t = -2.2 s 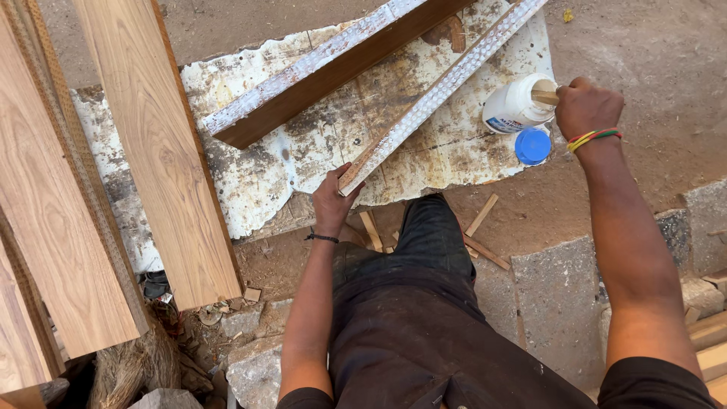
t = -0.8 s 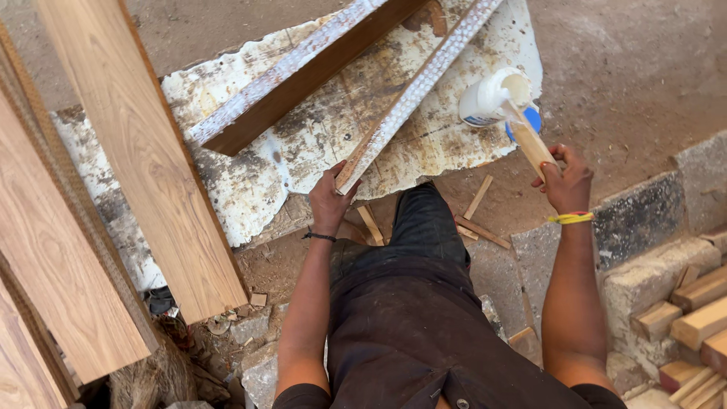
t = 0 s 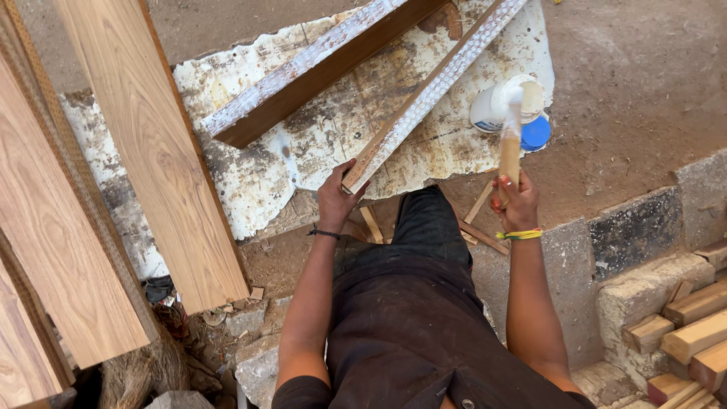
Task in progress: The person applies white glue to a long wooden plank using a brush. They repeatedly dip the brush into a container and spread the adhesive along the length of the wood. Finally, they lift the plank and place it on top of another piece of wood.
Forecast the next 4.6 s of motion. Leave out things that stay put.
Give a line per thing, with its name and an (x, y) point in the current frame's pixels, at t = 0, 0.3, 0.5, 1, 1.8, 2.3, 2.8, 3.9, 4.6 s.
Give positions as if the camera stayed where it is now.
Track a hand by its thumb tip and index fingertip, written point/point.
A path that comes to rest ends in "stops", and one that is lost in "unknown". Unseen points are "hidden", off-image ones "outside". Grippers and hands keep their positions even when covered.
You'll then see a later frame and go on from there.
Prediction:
wooden glue spreader stick: (510, 148) (423, 167) (422, 164) (405, 176) (415, 163) (380, 199) (424, 146) (414, 123) (381, 204)
wooden plank with dotted glue edge: (438, 87) (436, 87) (438, 85) (438, 83) (435, 82) (441, 77) (442, 79) (445, 72) (444, 82)
right hand: (503, 174)/(500, 168) (435, 197)/(433, 181) (435, 195)/(439, 175) (413, 208)/(415, 188) (438, 192)/(436, 177) (409, 228)/(404, 208) (443, 180)/(442, 161) (432, 159)/(436, 139) (408, 230)/(408, 213)

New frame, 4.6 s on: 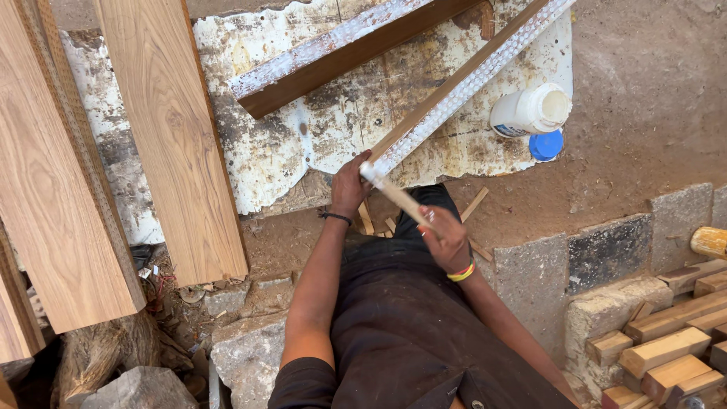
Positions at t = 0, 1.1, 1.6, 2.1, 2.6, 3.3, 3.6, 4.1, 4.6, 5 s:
wooden glue spreader stick: (398, 197) (462, 97) (443, 149) (473, 153) (474, 161) (439, 179) (459, 158) (435, 166) (434, 168) (429, 176)
right hand: (422, 225)/(425, 209) (477, 135)/(483, 115) (456, 182)/(462, 166) (491, 176)/(477, 172) (493, 183)/(487, 191) (467, 208)/(466, 193) (474, 190)/(477, 171) (453, 199)/(456, 179) (451, 201)/(450, 183) (437, 213)/(441, 192)

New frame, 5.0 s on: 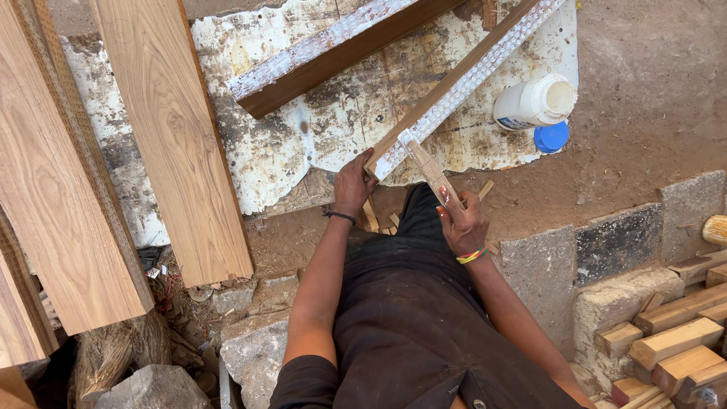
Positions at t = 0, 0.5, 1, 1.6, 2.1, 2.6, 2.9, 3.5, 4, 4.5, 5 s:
wooden glue spreader stick: (431, 172) (429, 186) (472, 135) (456, 124) (444, 157) (438, 145) (394, 208) (424, 177) (403, 193) (475, 83) (483, 80)
wooden plank with dotted glue edge: (470, 78) (471, 77) (474, 73) (474, 72) (480, 72) (476, 75) (476, 76) (474, 69) (482, 69) (488, 67) (481, 56)
left hand: (375, 178)/(370, 149) (376, 178)/(370, 150) (377, 176)/(371, 147) (378, 175)/(371, 147) (376, 178)/(370, 149) (377, 180)/(370, 150) (373, 172)/(371, 150) (375, 177)/(367, 150) (376, 181)/(370, 154) (381, 187)/(360, 154) (363, 115)/(349, 104)
right hand: (439, 209)/(443, 188) (444, 222)/(444, 205) (480, 179)/(488, 155) (470, 164)/(474, 144) (461, 194)/(464, 173) (452, 186)/(457, 162) (418, 237)/(418, 216) (440, 216)/(448, 196) (423, 227)/(429, 209) (481, 136)/(487, 120) (489, 130)/(492, 115)

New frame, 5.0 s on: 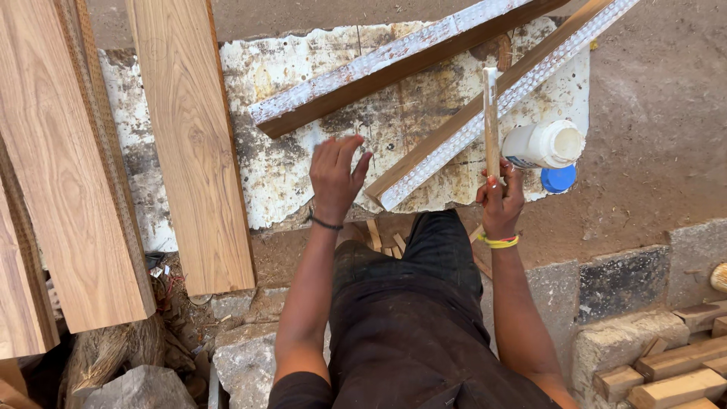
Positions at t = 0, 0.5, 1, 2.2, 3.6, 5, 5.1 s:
wooden glue spreader stick: (491, 127) (512, 141) (525, 128) (408, 144) (585, 234) (606, 171) (606, 171)
wooden plank with dotted glue edge: (495, 105) (495, 105) (495, 105) (495, 105) (495, 105) (519, 95) (521, 96)
left hand: (371, 153)/(359, 142) (389, 69)/(390, 43) (394, 68)/(370, 43) (320, 245)/(307, 215) (387, 222)/(367, 188) (386, 197)/(370, 176) (385, 197)/(368, 176)
right hand: (493, 176)/(498, 161) (515, 180)/(517, 169) (525, 172)/(530, 162) (428, 182)/(432, 168) (586, 269)/(570, 267) (635, 160)/(632, 159) (639, 157)/(633, 158)

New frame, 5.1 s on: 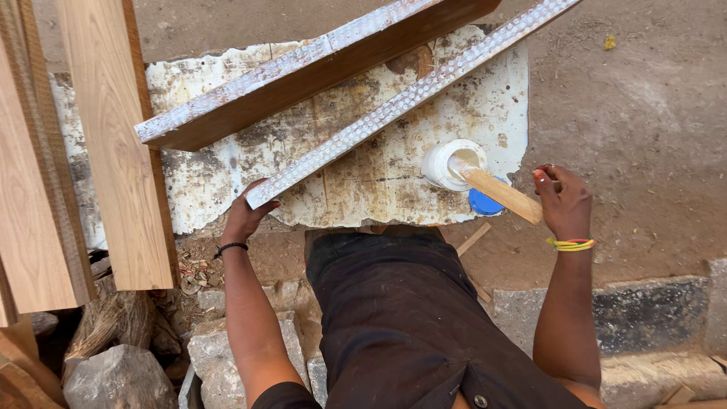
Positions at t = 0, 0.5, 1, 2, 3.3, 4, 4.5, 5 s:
wooden plank with dotted glue edge: (411, 99) (417, 105) (416, 69) (428, 84) (370, 127) (373, 124) (381, 121) (409, 127)
wooden plank with smeared glue edge: (320, 67) (320, 67) (320, 67) (320, 67) (328, 57) (305, 95) (303, 101) (303, 101)
left hand: (278, 204)/(267, 182) (273, 211)/(263, 189) (277, 211)/(266, 190) (273, 213)/(266, 189) (267, 210)/(260, 190) (264, 212)/(268, 187) (277, 212)/(266, 190) (244, 224)/(256, 217)
right hand: (536, 170)/(542, 169) (564, 133)/(555, 137) outside outside (359, 48)/(351, 22) (338, 91)/(338, 66) (353, 2)/outside outside

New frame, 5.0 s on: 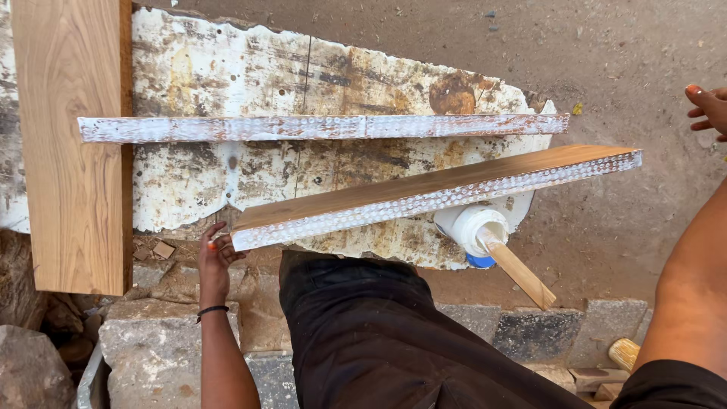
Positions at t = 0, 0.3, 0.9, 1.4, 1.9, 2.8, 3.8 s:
wooden plank with dotted glue edge: (437, 195) (436, 202) (442, 205) (466, 206) (436, 201) (371, 132) (353, 118)
left hand: (214, 240)/(222, 224) (203, 232)/(224, 241) (239, 234)/(235, 238) (247, 245)/(244, 238) (174, 265)/(160, 240) outside outside
right hand: (690, 78)/(706, 86) (607, 121)/(620, 139) (576, 155)/(603, 176) (631, 131)/(642, 149) (690, 124)/(664, 123) (707, 150)/(662, 122) (644, 121)/(607, 96)

